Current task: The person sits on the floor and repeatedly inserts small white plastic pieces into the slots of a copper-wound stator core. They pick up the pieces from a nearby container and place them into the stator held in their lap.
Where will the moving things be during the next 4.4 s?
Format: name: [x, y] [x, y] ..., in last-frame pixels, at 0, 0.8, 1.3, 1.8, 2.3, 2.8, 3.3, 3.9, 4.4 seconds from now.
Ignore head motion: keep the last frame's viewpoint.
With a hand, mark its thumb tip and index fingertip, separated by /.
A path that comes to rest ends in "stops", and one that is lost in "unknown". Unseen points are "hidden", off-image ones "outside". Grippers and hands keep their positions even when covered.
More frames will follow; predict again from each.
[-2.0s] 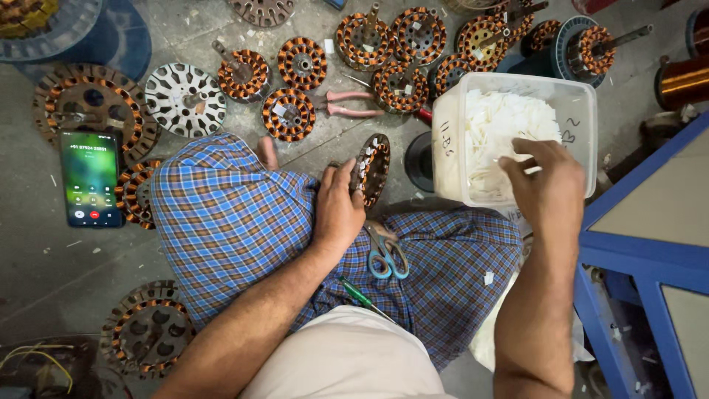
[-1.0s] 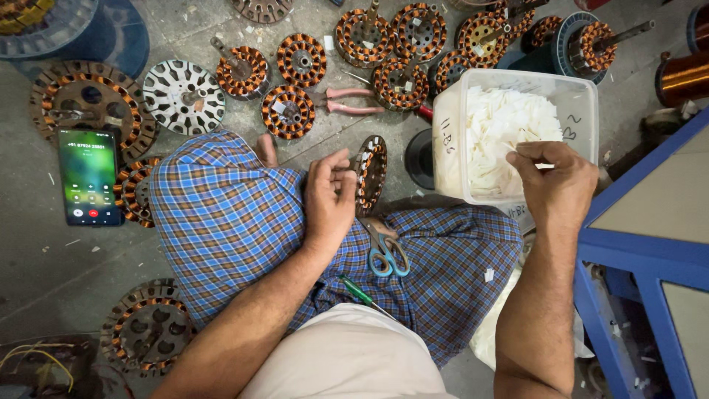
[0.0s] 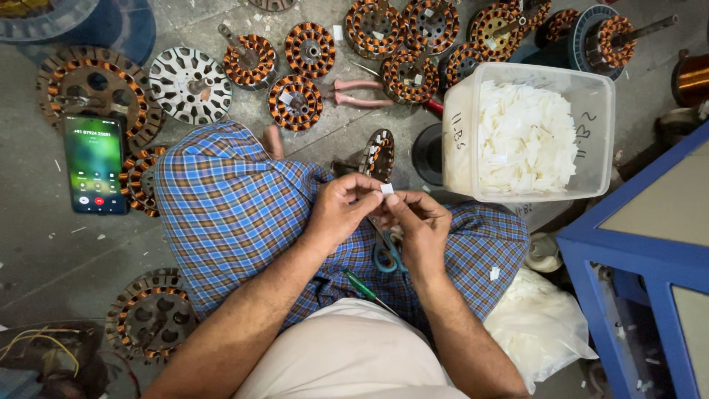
small white plastic piece: [387, 190] [379, 201] [373, 183] [363, 173] [365, 173] hidden hidden hidden hidden
left hand: [379, 194]/[382, 188] [377, 206]/[372, 206] [370, 184]/[363, 178] [365, 184]/[360, 168] [366, 184]/[360, 165] [367, 191]/[358, 159] [361, 185]/[355, 149] stops
right hand: [393, 198]/[391, 197] [385, 205]/[386, 201] [379, 190]/[381, 179] [372, 174]/[372, 162] [375, 171]/[378, 164] [405, 185]/[406, 177] [496, 156]/[512, 132] [509, 146]/[527, 142] [527, 154]/[538, 143]

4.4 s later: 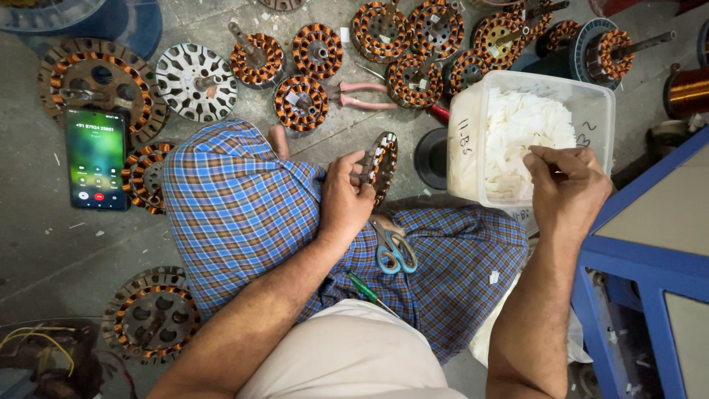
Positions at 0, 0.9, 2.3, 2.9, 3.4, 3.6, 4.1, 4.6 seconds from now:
small white plastic piece: [527, 151] [379, 187] [366, 170] [364, 173] hidden hidden hidden hidden
small white plastic piece: hidden hidden hidden hidden hidden hidden [487, 186] [385, 185]
left hand: [367, 186]/[361, 152] [375, 190]/[372, 183] [366, 182]/[361, 165] [366, 185]/[359, 169] [363, 191]/[358, 156] [361, 187]/[358, 151] [367, 181]/[358, 154] [381, 191]/[379, 187]
right hand: [530, 162]/[541, 151] [384, 189]/[385, 186] [373, 175]/[375, 159] [374, 176]/[377, 166] [534, 153]/[549, 136] [507, 164]/[515, 148] [499, 188]/[498, 190] [390, 188]/[393, 178]

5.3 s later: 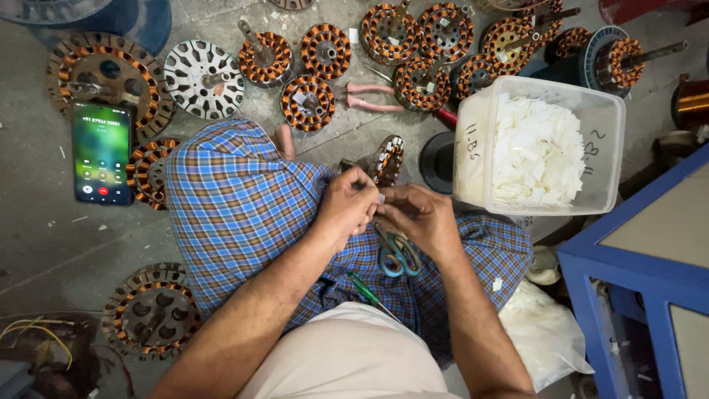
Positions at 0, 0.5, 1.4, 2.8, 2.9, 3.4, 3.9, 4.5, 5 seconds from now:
copper-wound stator core: [388, 163] [386, 163] [384, 166] [382, 177] [381, 175] [379, 173] [383, 167] stops
small white plastic piece: [380, 198] [373, 179] [374, 178] hidden hidden hidden hidden hidden hidden
small white plastic piece: hidden hidden hidden hidden hidden [540, 148] [396, 201] [391, 209] [378, 190]
left hand: [378, 196]/[373, 192] [371, 191]/[364, 172] [371, 190]/[364, 172] [367, 190]/[361, 156] [368, 188]/[362, 155] [362, 185]/[354, 154] [384, 200]/[392, 198] [386, 209]/[389, 204] [374, 192]/[370, 183]
right hand: [384, 209]/[385, 196] [382, 182]/[384, 172] [383, 182]/[386, 172] [511, 169]/[522, 149] [506, 170]/[516, 157] [543, 162]/[551, 153] [401, 208]/[400, 202] [397, 209]/[398, 205] [383, 199]/[386, 186]

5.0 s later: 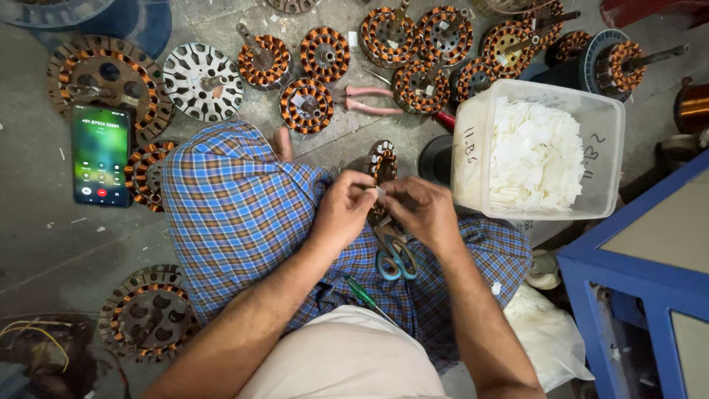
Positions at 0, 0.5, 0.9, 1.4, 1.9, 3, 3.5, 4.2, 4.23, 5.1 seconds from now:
small white plastic piece: [379, 191] [366, 175] [367, 177] hidden hidden hidden hidden hidden hidden hidden
small white plastic piece: hidden hidden hidden hidden hidden [389, 210] [387, 197] [383, 204] [384, 201] [373, 178]
left hand: [375, 193]/[371, 184] [367, 189]/[360, 172] [367, 190]/[362, 174] [365, 196]/[359, 167] [368, 192]/[363, 157] [370, 190]/[370, 163] [379, 199]/[381, 190] [378, 201]/[375, 200] [378, 197]/[375, 195] [371, 188]/[367, 171]
right hand: [384, 200]/[387, 187] [374, 178]/[375, 167] [376, 176]/[379, 168] [390, 224]/[389, 213] [387, 231]/[382, 222] [398, 216]/[396, 202] [394, 196]/[396, 194] [387, 214]/[390, 197] [387, 210]/[390, 195] [383, 181]/[385, 171]

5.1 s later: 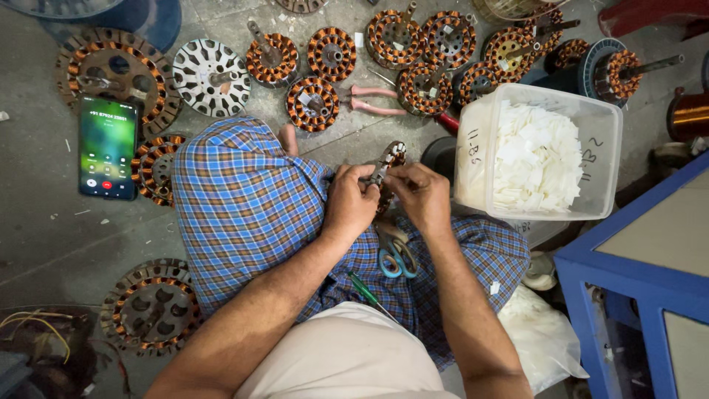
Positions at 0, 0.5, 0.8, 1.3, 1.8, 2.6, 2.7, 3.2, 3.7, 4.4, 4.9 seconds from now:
small white plastic piece: hidden hidden hidden [542, 154] [401, 201] [389, 207] [388, 203] [378, 180] [377, 180] hidden hidden
left hand: [375, 187]/[372, 170] [379, 198]/[372, 167] [373, 195]/[373, 160] [377, 188]/[373, 156] [396, 205]/[396, 200] [386, 205]/[379, 203] [384, 201]/[379, 198] [374, 193]/[368, 173] [375, 192]/[366, 177] [374, 197]/[369, 169] [372, 185]/[373, 154]
right hand: [388, 180]/[390, 170] [428, 192]/[431, 186] [509, 169]/[525, 148] [541, 162]/[545, 154] [404, 208]/[407, 197] [393, 219]/[393, 203] [393, 211]/[394, 198] [384, 186]/[385, 176] [387, 186]/[388, 179] [456, 192]/[458, 189] [504, 168]/[510, 154]

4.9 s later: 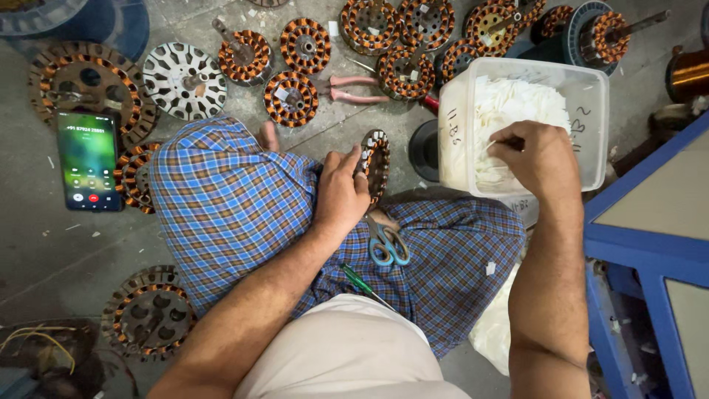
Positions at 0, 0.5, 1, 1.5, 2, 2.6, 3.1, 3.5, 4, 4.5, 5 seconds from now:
small white plastic piece: [490, 145] [516, 141] [422, 208] [399, 203] [388, 201] [363, 180] [357, 172] [361, 169] [353, 171] hidden hidden
left hand: [359, 177]/[358, 146] [355, 178]/[356, 148] [386, 195]/[395, 199] [388, 208]/[391, 208] [383, 204]/[384, 200] [361, 188]/[345, 168] [357, 190]/[350, 170] [360, 184]/[352, 169] [357, 183]/[348, 169] [357, 190]/[348, 161] [361, 181]/[347, 147]
right hand: [492, 151]/[497, 136] [519, 145]/[524, 134] [446, 207]/[443, 204] [412, 207]/[412, 190] [394, 203]/[396, 201] [372, 187]/[373, 175] [364, 178]/[365, 167] [367, 176]/[370, 160] [361, 174]/[363, 162] [504, 145]/[517, 125] [488, 161]/[495, 148]

